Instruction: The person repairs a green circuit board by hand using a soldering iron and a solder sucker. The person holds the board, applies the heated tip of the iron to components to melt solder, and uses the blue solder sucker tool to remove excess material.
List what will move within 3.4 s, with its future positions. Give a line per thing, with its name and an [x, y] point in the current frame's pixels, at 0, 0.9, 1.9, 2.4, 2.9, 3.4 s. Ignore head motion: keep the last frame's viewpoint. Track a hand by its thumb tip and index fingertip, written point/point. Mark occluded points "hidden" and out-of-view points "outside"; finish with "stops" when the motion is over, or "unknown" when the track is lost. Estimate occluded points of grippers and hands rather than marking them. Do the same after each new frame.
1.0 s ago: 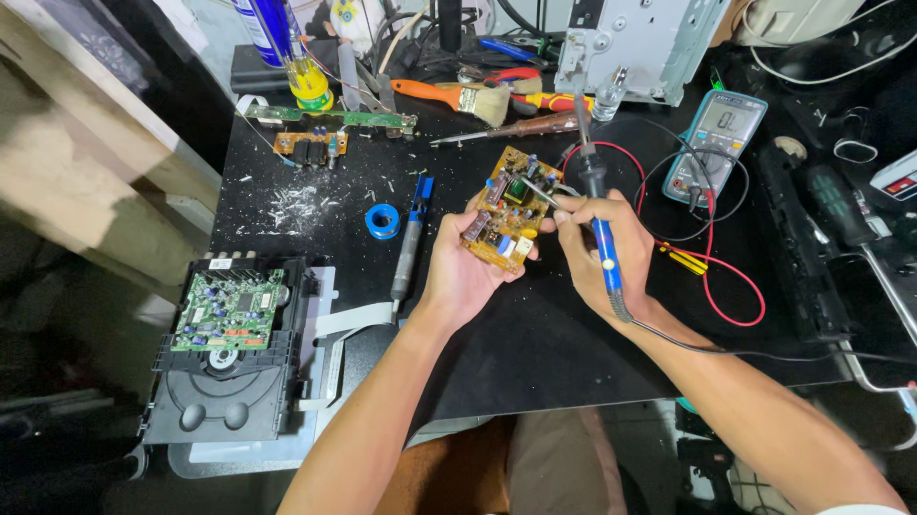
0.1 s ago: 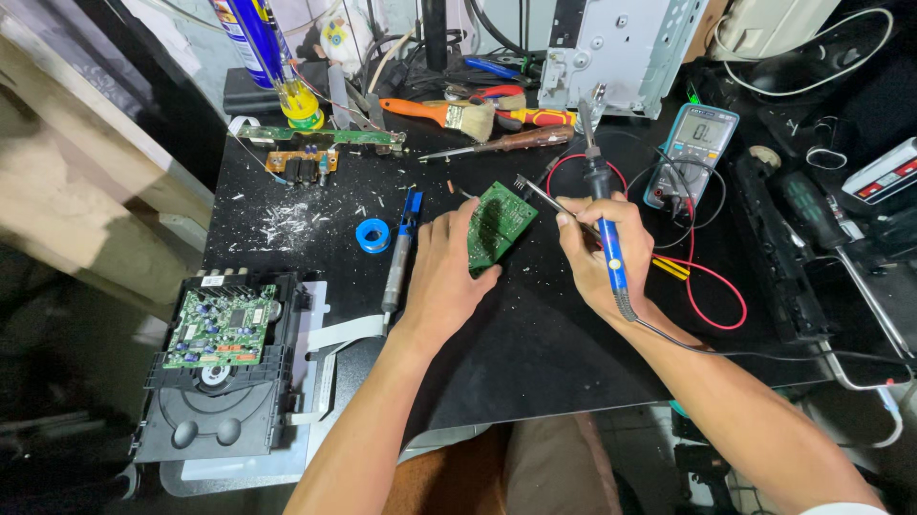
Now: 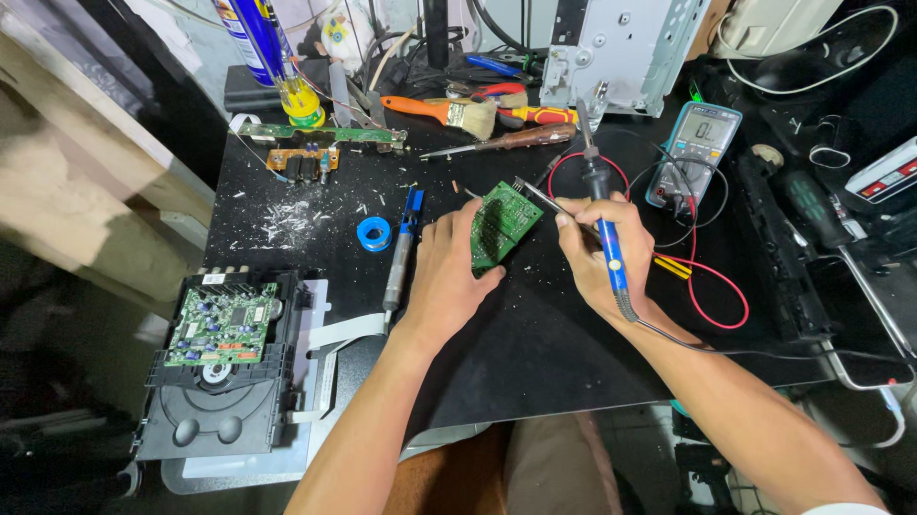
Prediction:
blue-handled soldering iron: [605, 222] [570, 234] [553, 236] [562, 234] [581, 228] [575, 221]
metal tweezers: [552, 203] [521, 222] [510, 234] [513, 225] [541, 214] [539, 203]
small black electronic component: [517, 183] [488, 212] [476, 226] [469, 233] [462, 239] [414, 227]
left hand: [501, 276]/[478, 200] [490, 228]/[483, 206] [484, 237]/[479, 217] [475, 241]/[469, 217] [481, 246]/[475, 235] [440, 216]/[432, 208]
right hand: [563, 214]/[591, 212] [536, 236]/[552, 230] [527, 248]/[532, 234] [532, 241]/[537, 226] [544, 225]/[552, 208] [554, 220]/[556, 202]

